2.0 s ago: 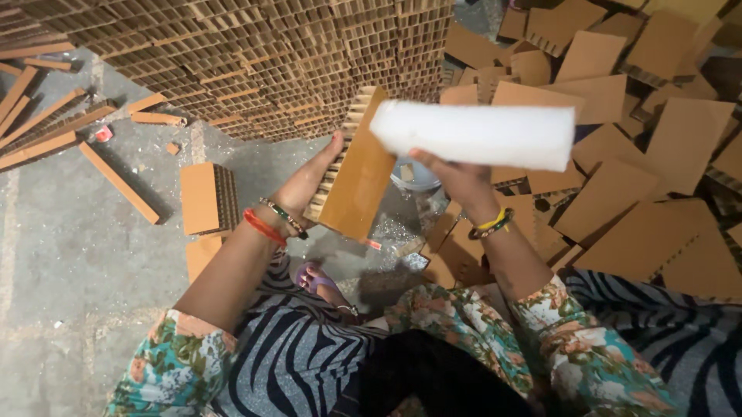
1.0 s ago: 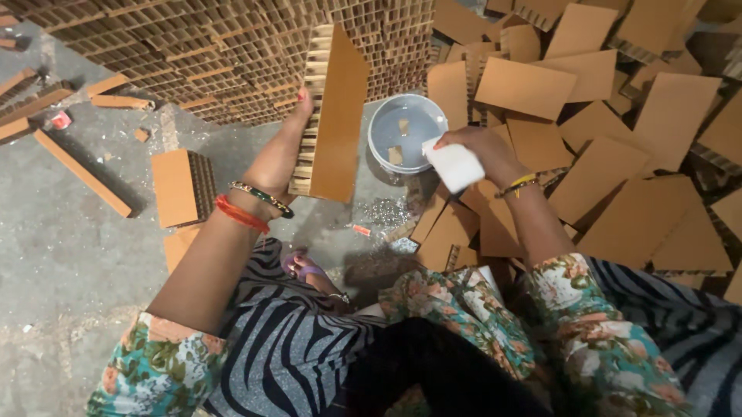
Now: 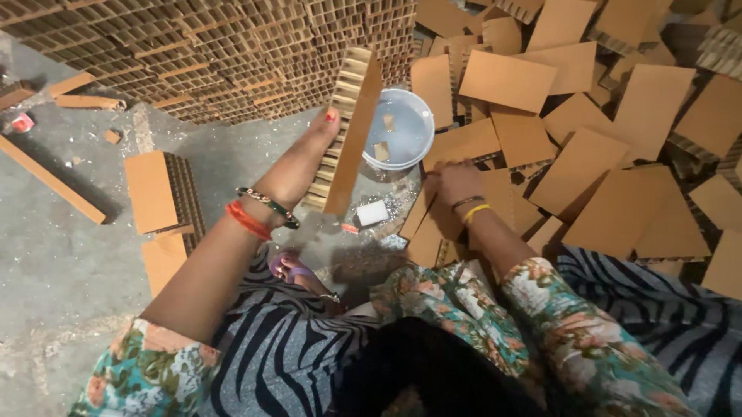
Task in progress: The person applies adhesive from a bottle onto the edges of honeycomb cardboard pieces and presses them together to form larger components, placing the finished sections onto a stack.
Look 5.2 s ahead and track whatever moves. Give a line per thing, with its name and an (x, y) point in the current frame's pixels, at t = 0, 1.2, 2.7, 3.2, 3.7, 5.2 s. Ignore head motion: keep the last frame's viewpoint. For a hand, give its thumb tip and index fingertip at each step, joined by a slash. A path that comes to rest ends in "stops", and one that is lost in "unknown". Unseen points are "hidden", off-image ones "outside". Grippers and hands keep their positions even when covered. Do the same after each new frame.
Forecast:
honeycomb cardboard piece: (344, 131) (379, 138) hidden hidden hidden hidden
honeycomb cardboard piece: (499, 197) (406, 137) hidden hidden hidden hidden
left hand: (334, 112)/(356, 104) (393, 154)/(353, 92) (387, 192)/(374, 121) (375, 186)/(364, 139) (346, 168)/(333, 139) (351, 162)/(339, 138)
right hand: (432, 185)/(435, 175) (411, 113)/(425, 45) unknown

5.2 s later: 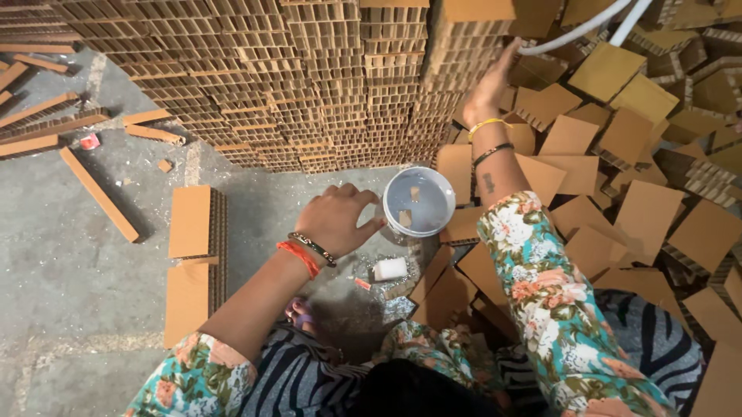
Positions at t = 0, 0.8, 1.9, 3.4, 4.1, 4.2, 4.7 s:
white foam glue applicator block: (390, 269) (390, 269) (390, 269) (396, 228) (459, 176) (458, 177) (494, 170)
honeycomb cardboard piece: (540, 178) (540, 178) (540, 178) (393, 167) (379, 184) (378, 183) (366, 188)
left hand: (383, 223)/(373, 200) (379, 228)/(373, 203) (370, 234)/(363, 213) (385, 194)/(333, 136) (377, 194)/(335, 150) (378, 192)/(336, 148) (365, 178)/(343, 143)
right hand: (518, 44)/(516, 39) (470, 80)/(458, 75) (487, 241)/(479, 201) (399, 245)/(396, 225) (447, 198)/(458, 174) (448, 200)/(458, 177) (481, 188)/(497, 164)

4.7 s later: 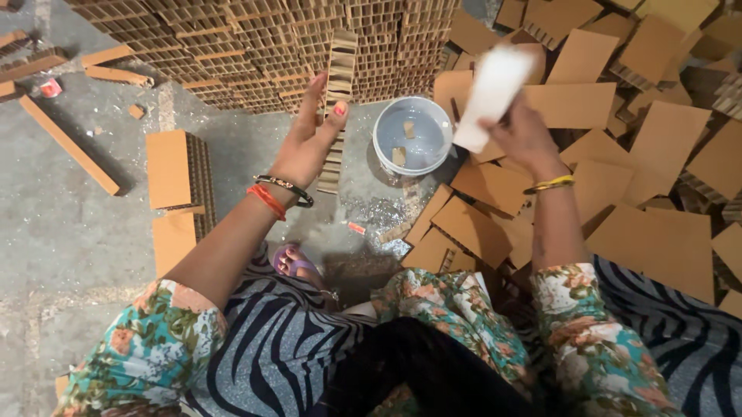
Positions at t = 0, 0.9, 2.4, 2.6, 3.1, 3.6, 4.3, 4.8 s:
white foam glue applicator block: (493, 96) (458, 142) (518, 114) (498, 126) (515, 110) (466, 153) (457, 141) (387, 202)
honeycomb cardboard piece: (336, 111) (365, 148) (369, 146) (352, 128) (358, 119) (354, 125) (352, 113) (357, 114)
left hand: (344, 109)/(321, 73) (344, 112)/(382, 132) (348, 111)/(378, 125) (325, 94)/(363, 112) (329, 83)/(366, 106) (327, 90)/(363, 110) (331, 87)/(362, 105) (336, 90)/(365, 116)
right hand: (479, 121)/(497, 92) (401, 160)/(411, 135) (448, 117)/(460, 99) (429, 135)/(447, 107) (439, 121)/(449, 100) (410, 187)/(408, 149) (453, 164)/(460, 140) (388, 225)/(386, 198)

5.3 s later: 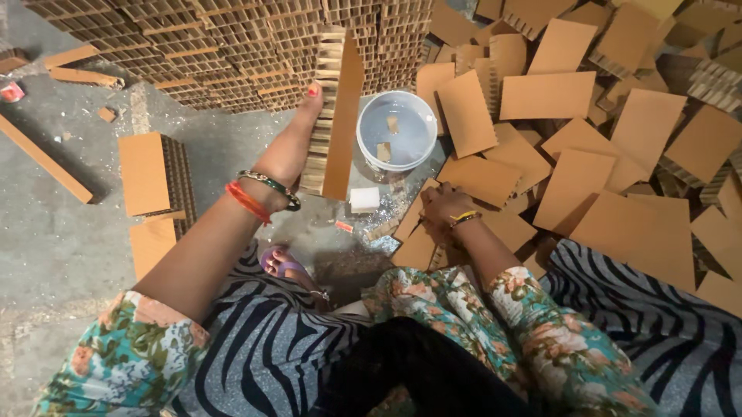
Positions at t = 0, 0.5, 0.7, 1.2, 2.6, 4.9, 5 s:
honeycomb cardboard piece: (332, 114) (333, 113) (335, 123) (388, 147) (368, 143) hidden hidden
honeycomb cardboard piece: (457, 227) (458, 226) (444, 232) (535, 128) (365, 121) hidden hidden
left hand: (317, 89)/(344, 100) (333, 109)/(316, 81) (343, 123)/(316, 85) (395, 165)/(367, 84) (384, 161)/(341, 84) (375, 166)/(368, 137) (376, 166)/(370, 138)
right hand: (424, 215)/(427, 199) (422, 220)/(427, 201) (419, 230)/(404, 197) (425, 138)/(425, 49) (405, 171)/(403, 86) unknown

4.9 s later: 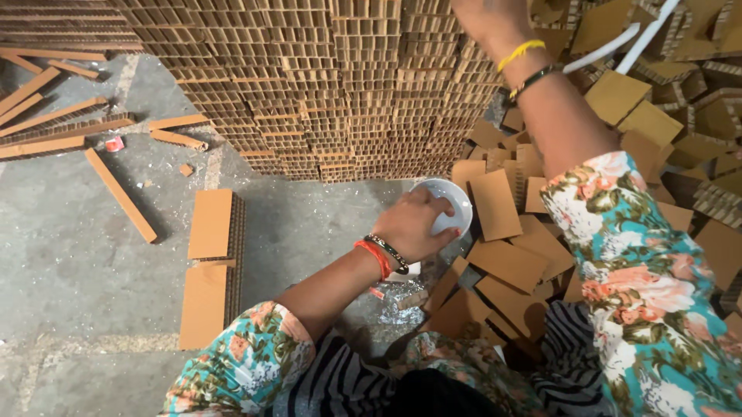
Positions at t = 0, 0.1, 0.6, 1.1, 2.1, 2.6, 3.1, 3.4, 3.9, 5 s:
white foam glue applicator block: (406, 271) (406, 271) (406, 271) (406, 271) (407, 259) (477, 187) (463, 204) (491, 179) (473, 199) (538, 207)
honeycomb cardboard piece: (495, 205) (495, 205) (495, 205) (516, 191) (389, 165) (425, 172) (423, 169) (418, 171) (415, 173) (436, 228)
left hand: (455, 235)/(448, 212) (456, 235)/(449, 213) (444, 223)/(437, 202) (437, 209)/(426, 190) (381, 151)/(406, 148) (416, 155)/(448, 161) (414, 159)/(440, 167) (409, 163)/(432, 170) (407, 163)/(430, 172) (437, 197)/(452, 213)

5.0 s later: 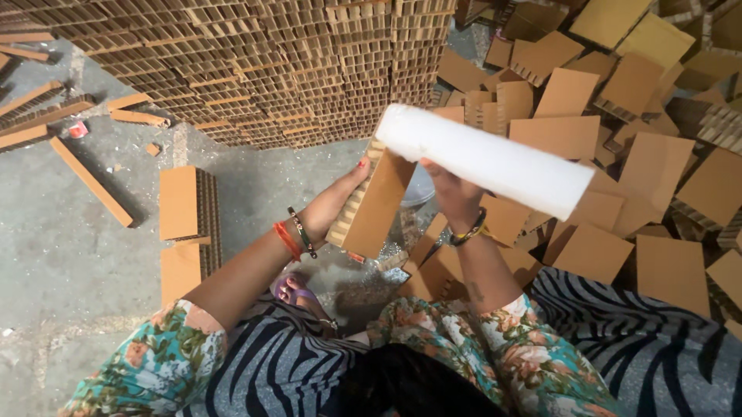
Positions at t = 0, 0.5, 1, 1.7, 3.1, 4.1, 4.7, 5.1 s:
white foam glue applicator block: (483, 160) (474, 157) (432, 177) (450, 195) (422, 184) (444, 204) (386, 231) (374, 246)
honeycomb cardboard piece: (373, 195) (352, 151) (322, 128) (367, 175) (336, 167) (335, 154) (345, 146) (345, 156)
left hand: (363, 160)/(391, 177) (327, 133)/(368, 145) (289, 114)/(333, 119) (350, 156)/(374, 156) (323, 140)/(346, 153) (318, 129)/(346, 144) (328, 127)/(355, 143) (333, 135)/(357, 146)
right hand: (426, 160)/(440, 141) (422, 162)/(431, 146) (394, 188)/(398, 170) (398, 200)/(412, 175) (387, 212)/(393, 181) (437, 185)/(433, 184) (394, 248)/(387, 228) (433, 240)/(429, 230)

